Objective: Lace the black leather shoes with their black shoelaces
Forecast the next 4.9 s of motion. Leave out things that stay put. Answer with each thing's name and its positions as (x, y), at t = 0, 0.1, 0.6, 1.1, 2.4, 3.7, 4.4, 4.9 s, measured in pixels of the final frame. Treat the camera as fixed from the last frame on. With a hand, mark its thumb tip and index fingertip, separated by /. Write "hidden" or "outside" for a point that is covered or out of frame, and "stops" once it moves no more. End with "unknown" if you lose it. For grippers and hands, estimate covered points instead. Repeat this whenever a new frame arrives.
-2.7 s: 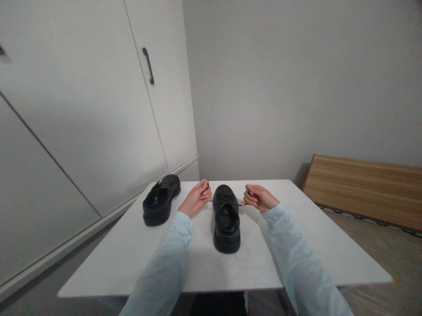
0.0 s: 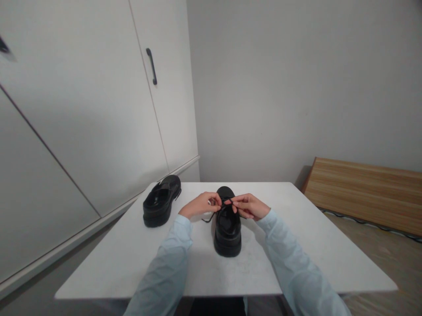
left hand: (220, 209)/(220, 208) (218, 209)/(220, 207) (218, 203)/(222, 205) (219, 201)/(222, 205) (229, 201)/(229, 202) (227, 200)/(228, 201) (222, 206)/(222, 206) (226, 203)/(223, 207)
right hand: (233, 204)/(226, 204) (234, 204)/(226, 202) (232, 202)/(224, 199) (231, 200)/(225, 199) (231, 203)/(225, 201) (232, 201)/(233, 202) (237, 202)/(239, 204) (230, 204)/(235, 207)

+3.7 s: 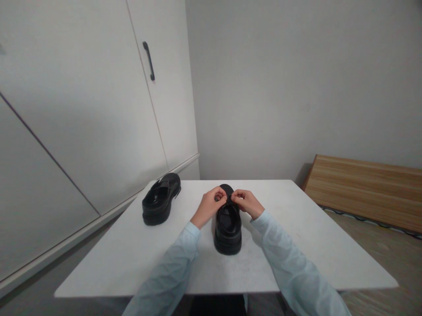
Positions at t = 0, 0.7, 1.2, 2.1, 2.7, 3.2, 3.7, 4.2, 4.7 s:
left hand: (225, 198)/(227, 199) (220, 203)/(221, 204) (224, 201)/(221, 205) (219, 204)/(216, 207) (218, 205)/(215, 208) (213, 191)/(212, 198) (212, 196)/(211, 198) (210, 200)/(211, 202) (210, 200)/(211, 202)
right hand: (231, 199)/(232, 200) (236, 200)/(238, 202) (229, 202)/(234, 205) (233, 204)/(240, 207) (233, 204)/(240, 208) (233, 193)/(233, 195) (221, 227)/(220, 224) (220, 236)/(219, 231) (227, 224)/(228, 218)

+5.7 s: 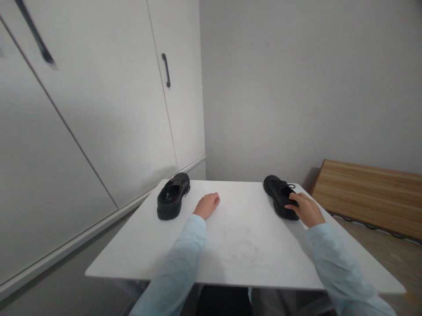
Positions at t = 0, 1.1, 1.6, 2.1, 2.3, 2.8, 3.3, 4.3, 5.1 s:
black leather shoe: (173, 197) (173, 197) (173, 197) (173, 197) (173, 197) (173, 195) (182, 192) (237, 215) (236, 219)
left hand: (218, 200)/(219, 202) (218, 199)/(220, 201) (214, 204)/(215, 203) (192, 200)/(193, 190) (185, 206)/(187, 195) (171, 205)/(176, 197) (188, 199)/(191, 193) (250, 236)/(252, 230) (199, 191)/(197, 188)
right hand: (287, 204)/(288, 201) (237, 207)/(233, 206) (238, 213)/(234, 214) (238, 212)/(235, 212) (239, 212)/(235, 212) (239, 211)/(235, 212) (240, 209)/(237, 209) (247, 197)/(245, 192) (241, 202)/(240, 196)

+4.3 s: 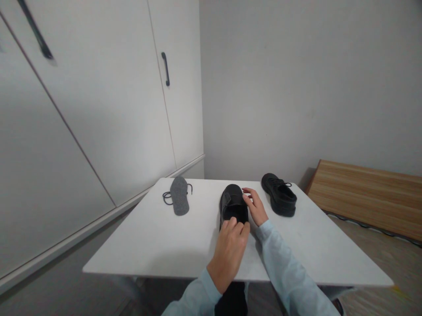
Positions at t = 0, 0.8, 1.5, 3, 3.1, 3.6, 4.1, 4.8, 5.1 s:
gray felt insole: (179, 196) (179, 196) (183, 192) (212, 210) (211, 210) (211, 210) (211, 210) (211, 209) (208, 212)
left hand: (245, 232)/(248, 227) (197, 189)/(195, 186) (188, 201)/(185, 193) (211, 204)/(214, 206) (208, 197)/(210, 198) (211, 187)/(213, 179) (212, 188)/(218, 184) (213, 183)/(216, 184) (212, 179)/(217, 181)
right hand: (244, 195)/(242, 190) (238, 200)/(237, 194) (239, 200)/(237, 194) (238, 200)/(237, 193) (238, 200)/(237, 194) (239, 202)/(237, 193) stops

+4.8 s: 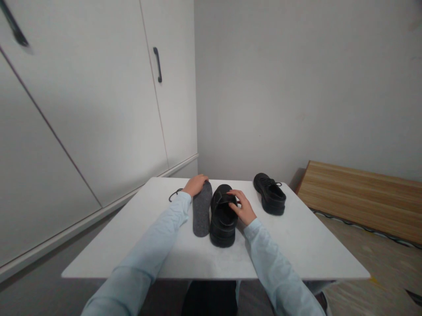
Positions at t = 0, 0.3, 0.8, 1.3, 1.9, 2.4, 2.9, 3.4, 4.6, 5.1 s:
gray felt insole: (202, 209) (197, 212) (201, 216) (217, 244) (229, 247) (235, 224) (237, 224) hidden hidden hidden
left hand: (204, 183)/(208, 184) (203, 178)/(208, 180) (209, 170)/(215, 173) (229, 192)/(235, 195) (225, 204)/(228, 210) (227, 205)/(225, 210) (231, 211)/(232, 212) unknown

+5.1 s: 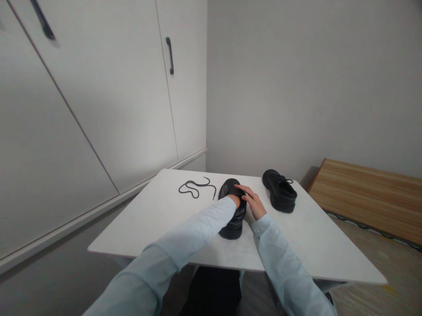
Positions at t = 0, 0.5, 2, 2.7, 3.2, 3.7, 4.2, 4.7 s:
left hand: (246, 198)/(251, 192) (240, 211)/(239, 211) (214, 171)/(214, 165) (213, 186)/(209, 187) (212, 187)/(210, 187) (219, 184)/(220, 185) (220, 185)/(221, 187) (222, 188)/(221, 190)
right hand: (243, 197)/(236, 186) (243, 197)/(236, 187) (243, 196)/(234, 187) (239, 191)/(230, 189) (233, 195)/(231, 194) (231, 190)/(232, 194) (232, 192)/(230, 189) (230, 192)/(228, 190)

